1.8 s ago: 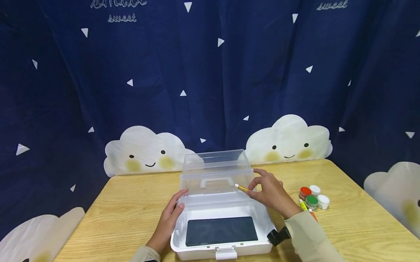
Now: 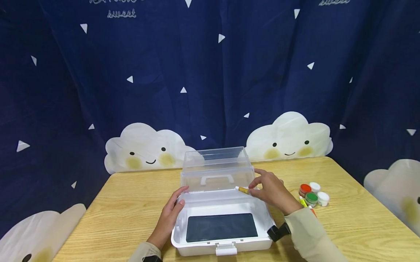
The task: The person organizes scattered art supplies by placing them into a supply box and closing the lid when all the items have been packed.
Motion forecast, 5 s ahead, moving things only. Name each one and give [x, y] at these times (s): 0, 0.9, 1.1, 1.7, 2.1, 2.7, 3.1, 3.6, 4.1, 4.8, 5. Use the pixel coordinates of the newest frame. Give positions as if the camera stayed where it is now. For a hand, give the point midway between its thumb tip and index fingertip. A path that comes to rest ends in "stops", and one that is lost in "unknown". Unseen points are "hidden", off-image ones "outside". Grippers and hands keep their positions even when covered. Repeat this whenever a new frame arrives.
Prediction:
right hand: [251, 190] [251, 191] [251, 191] [255, 187] [262, 183] [272, 187] [283, 186] [295, 190] [299, 196] [304, 201] [307, 202]

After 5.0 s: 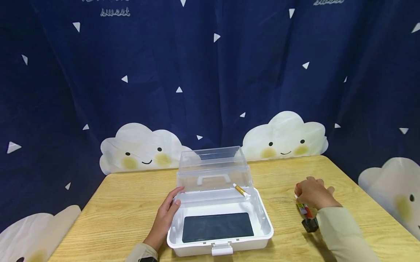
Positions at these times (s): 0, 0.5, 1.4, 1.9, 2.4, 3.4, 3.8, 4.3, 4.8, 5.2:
bright yellow paint tube: [300, 206] [300, 204] [299, 204] [299, 205] [299, 205] [296, 203] [291, 201] [283, 198] [277, 194] [268, 183]
right hand: [302, 200] [302, 201] [300, 202] [297, 202] [297, 203] [294, 201] [290, 199] [282, 195] [275, 191] [267, 180]

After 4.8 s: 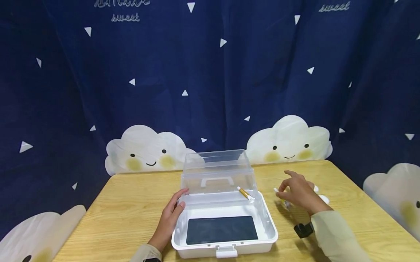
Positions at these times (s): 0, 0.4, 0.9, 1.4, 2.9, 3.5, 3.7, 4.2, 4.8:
bright yellow paint tube: [282, 197] [272, 186] [268, 185] [264, 181] [248, 186] [249, 191] stops
right hand: [280, 194] [271, 183] [267, 182] [263, 178] [246, 183] [249, 187] [249, 189] stops

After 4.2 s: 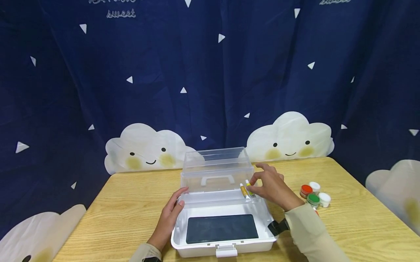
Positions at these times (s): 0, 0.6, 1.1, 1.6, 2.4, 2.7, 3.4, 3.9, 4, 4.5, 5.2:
right hand: [251, 188] [250, 190] [249, 191] [249, 191] [251, 189] [254, 187] [262, 187] [270, 185] [271, 185] [281, 190] [300, 199]

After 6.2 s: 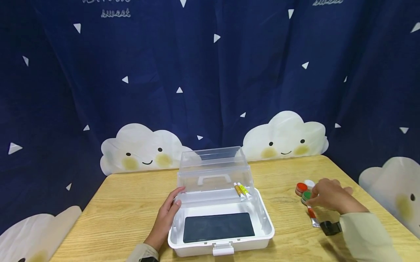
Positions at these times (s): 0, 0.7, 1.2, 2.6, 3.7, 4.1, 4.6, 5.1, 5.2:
red paint tube: [311, 213] [312, 215] [312, 216] [308, 206] [294, 194] [291, 192] [285, 188] [274, 182] [271, 180]
right hand: [312, 203] [312, 208] [312, 210] [309, 204] [296, 195] [291, 193] [286, 189] [274, 181] [272, 180]

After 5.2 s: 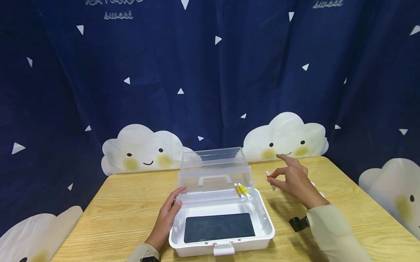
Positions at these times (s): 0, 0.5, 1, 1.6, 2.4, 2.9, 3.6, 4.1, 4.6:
red paint tube: [271, 180] [260, 174] [252, 171] [250, 175] [244, 181] [242, 185] [245, 186] stops
right hand: [272, 180] [261, 174] [254, 171] [251, 177] [244, 182] [243, 185] [245, 185] stops

